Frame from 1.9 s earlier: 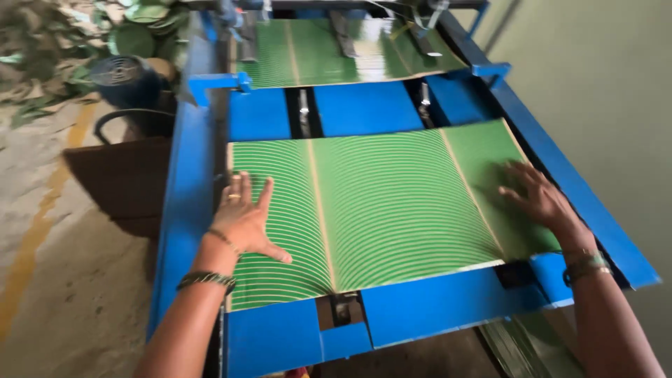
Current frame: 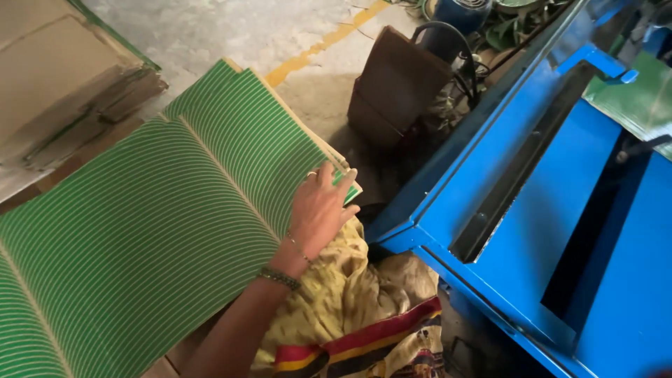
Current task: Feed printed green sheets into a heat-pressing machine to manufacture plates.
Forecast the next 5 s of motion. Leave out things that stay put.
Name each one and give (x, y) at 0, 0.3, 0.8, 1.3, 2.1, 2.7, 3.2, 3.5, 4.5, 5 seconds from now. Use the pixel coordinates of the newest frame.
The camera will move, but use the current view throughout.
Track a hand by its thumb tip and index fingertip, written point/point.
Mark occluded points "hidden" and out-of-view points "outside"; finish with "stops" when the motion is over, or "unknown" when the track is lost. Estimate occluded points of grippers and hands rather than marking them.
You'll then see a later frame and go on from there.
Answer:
green leaf-printed sheet: (147, 247) (199, 186) (309, 151) (524, 148) outside (624, 268) (623, 277) (622, 287) outside outside
green leaf-printed sheet: hidden hidden (305, 159) (305, 159) (305, 159) (305, 159) (305, 159) (305, 159) (305, 159) (213, 178)
left hand: (356, 207)/(352, 175) (348, 212)/(348, 201) (305, 222)/(319, 205) (638, 300)/outside (427, 264)/(434, 249) (589, 257)/(599, 215) (580, 240)/(595, 167) (563, 264)/(590, 197) (573, 235)/(585, 212) (327, 205)/(329, 170)
right hand: (666, 357)/(636, 334) (425, 252)/(419, 225) (651, 221)/(655, 193) outside outside outside outside outside outside outside

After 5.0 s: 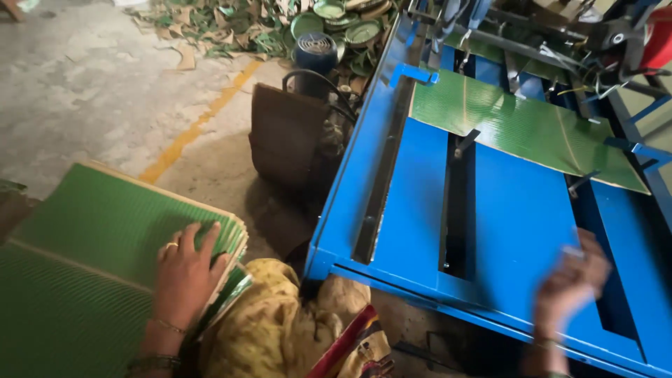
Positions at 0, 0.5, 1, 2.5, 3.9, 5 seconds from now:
green leaf-printed sheet: (89, 278) outside outside (551, 179) (539, 188) (528, 149)
left hand: (227, 258)/(217, 225) (188, 275)/(181, 275) (184, 289)/(163, 277) (334, 248)/(330, 236) (454, 193)/(445, 150) (466, 134)/(463, 117)
right hand: (586, 251)/(579, 235) (249, 220)/(238, 209) (220, 204)/(230, 211) (567, 215)/(565, 214) (549, 258)/(543, 247) (644, 218)/(645, 213)

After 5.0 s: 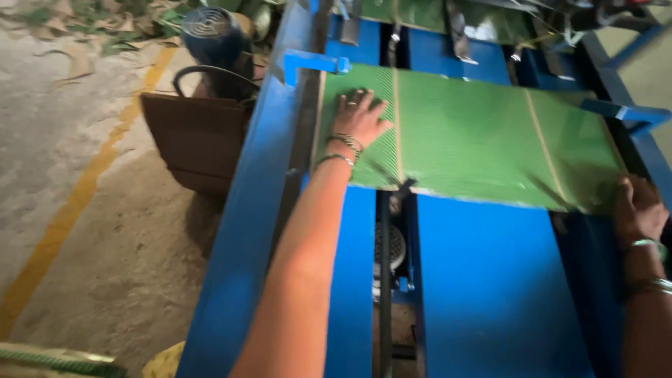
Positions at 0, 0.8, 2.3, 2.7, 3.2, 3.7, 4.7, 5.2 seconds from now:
green leaf-printed sheet: (467, 136) (469, 70) (469, 70) (469, 70) (469, 70) (469, 70) (469, 70) hidden
green leaf-printed sheet: (9, 364) (9, 364) (351, 238) (429, 140) (472, 225) (472, 258) (460, 196) (471, 54)
left hand: (388, 131)/(383, 106) (226, 325)/(185, 280) outside outside outside (361, 339)/(337, 262) (361, 243)/(344, 170) (225, 374)/(222, 349)
right hand: (610, 194)/(610, 187) (581, 252)/(580, 247) outside (513, 324)/(464, 310) (538, 328)/(505, 304) (535, 372)/(527, 330) (608, 269)/(626, 248) (587, 242)/(587, 235)

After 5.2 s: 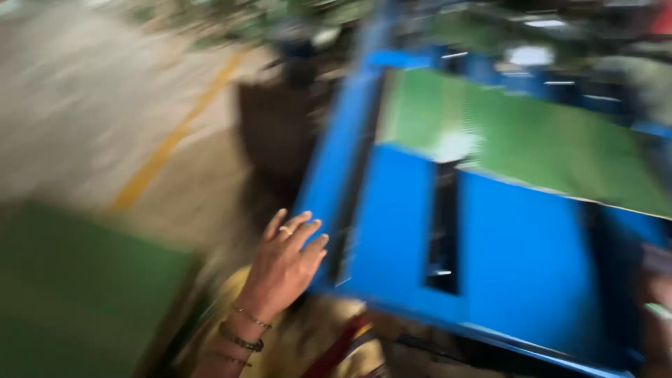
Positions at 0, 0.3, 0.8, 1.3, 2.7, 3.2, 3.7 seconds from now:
green leaf-printed sheet: (84, 294) outside outside (34, 313) outside (83, 277) (569, 223)
left hand: (323, 251)/(324, 233) (150, 351)/(110, 326) outside/(105, 375) (142, 370)/(116, 367) unknown

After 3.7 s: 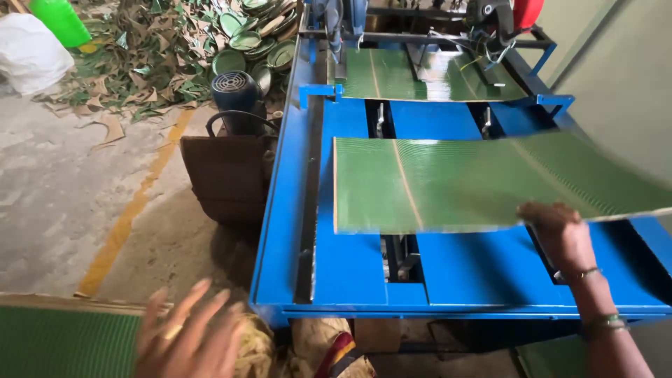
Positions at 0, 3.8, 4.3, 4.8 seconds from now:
green leaf-printed sheet: (472, 184) hidden (439, 75) (439, 75)
green leaf-printed sheet: (68, 341) (354, 137) (446, 151) (436, 166)
right hand: (527, 214)/(519, 211) (478, 168)/(466, 158) (507, 180)/(490, 177) (491, 218)/(471, 194)

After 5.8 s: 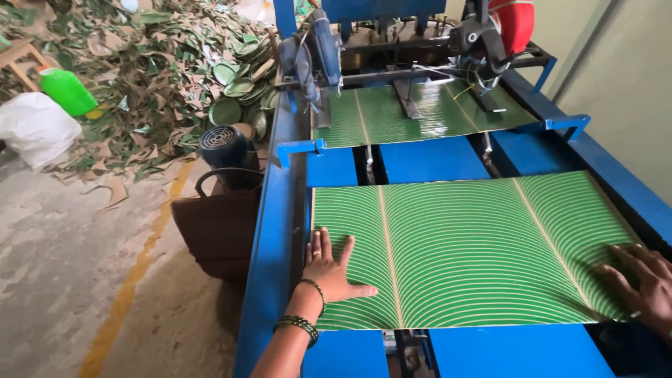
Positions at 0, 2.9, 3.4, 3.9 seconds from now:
green leaf-printed sheet: (467, 252) (407, 113) stops
green leaf-printed sheet: hidden outside (441, 202) (449, 220)
right hand: (600, 280)/(600, 262) outside (500, 248)/(466, 226) (509, 274)/(472, 247)

